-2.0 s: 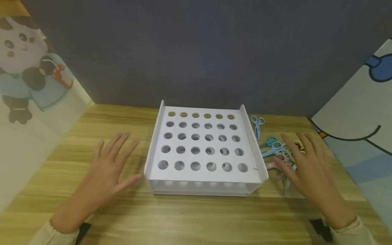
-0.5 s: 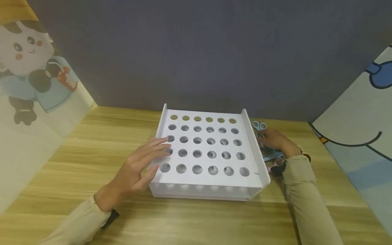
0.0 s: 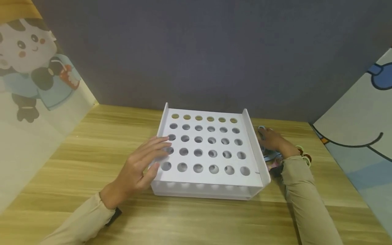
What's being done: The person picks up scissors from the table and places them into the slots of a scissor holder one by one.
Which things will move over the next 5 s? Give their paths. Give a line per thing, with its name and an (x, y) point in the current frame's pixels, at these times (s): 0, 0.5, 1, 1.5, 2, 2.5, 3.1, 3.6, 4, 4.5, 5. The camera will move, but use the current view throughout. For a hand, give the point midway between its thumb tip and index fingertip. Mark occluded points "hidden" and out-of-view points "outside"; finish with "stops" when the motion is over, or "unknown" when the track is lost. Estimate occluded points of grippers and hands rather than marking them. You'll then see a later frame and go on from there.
small light blue scissors: (261, 132) (264, 133) (268, 134) (272, 127) (270, 120) (269, 115) (272, 106) (248, 105) (241, 113) (235, 120) (235, 120)
right hand: (261, 135) (263, 138) (265, 125) (274, 118) (274, 111) (275, 105) (279, 96) (255, 95) (243, 105) (238, 115) (242, 112)

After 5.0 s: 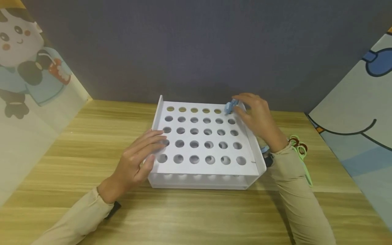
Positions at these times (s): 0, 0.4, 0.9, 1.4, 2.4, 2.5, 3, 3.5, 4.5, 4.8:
right hand: (237, 102) (249, 97) (250, 102) (258, 113) (270, 144) (272, 146) (274, 155) (273, 158) (275, 147) (275, 144)

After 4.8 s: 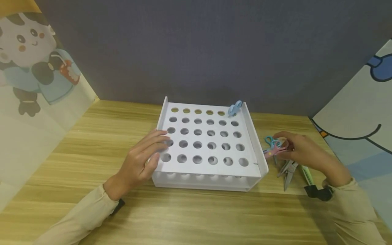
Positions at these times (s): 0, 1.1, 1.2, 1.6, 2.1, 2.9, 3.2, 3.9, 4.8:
pink scissors: (274, 151) (273, 139) (274, 137) (275, 134) (273, 121) (248, 106) (228, 102) (199, 94) (184, 100)
right hand: (279, 147) (282, 133) (283, 131) (288, 124) (287, 111) (262, 91) (240, 87) (204, 78) (184, 89)

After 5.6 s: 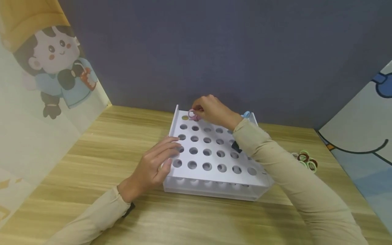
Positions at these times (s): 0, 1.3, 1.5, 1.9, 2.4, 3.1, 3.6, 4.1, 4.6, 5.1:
right hand: (194, 112) (237, 109) (242, 111) (255, 117) (273, 129) (282, 145) (286, 155) (285, 158) (286, 158) (289, 155)

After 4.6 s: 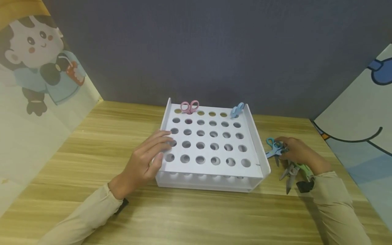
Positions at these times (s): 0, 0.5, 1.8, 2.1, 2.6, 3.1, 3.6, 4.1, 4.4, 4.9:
larger light blue scissors: (276, 150) (276, 148) (271, 137) (271, 134) (274, 127) (279, 116) (256, 122) (242, 129) (240, 133) (241, 133)
right hand: (281, 149) (284, 145) (277, 132) (279, 128) (286, 122) (297, 108) (268, 114) (248, 124) (244, 129) (249, 127)

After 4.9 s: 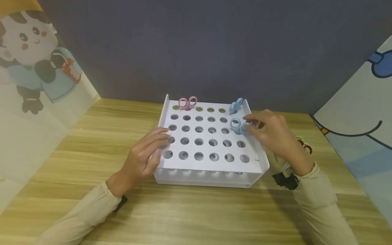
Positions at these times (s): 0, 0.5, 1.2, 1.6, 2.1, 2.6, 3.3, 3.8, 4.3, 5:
teal-handled scissors: (274, 145) (274, 145) (274, 145) (274, 145) (275, 143) (273, 141) (271, 148) (272, 147) (273, 134) (273, 130)
right hand: (247, 123) (258, 116) (268, 119) (271, 123) (270, 133) (270, 138) (269, 140) (270, 138) (272, 129) (270, 124)

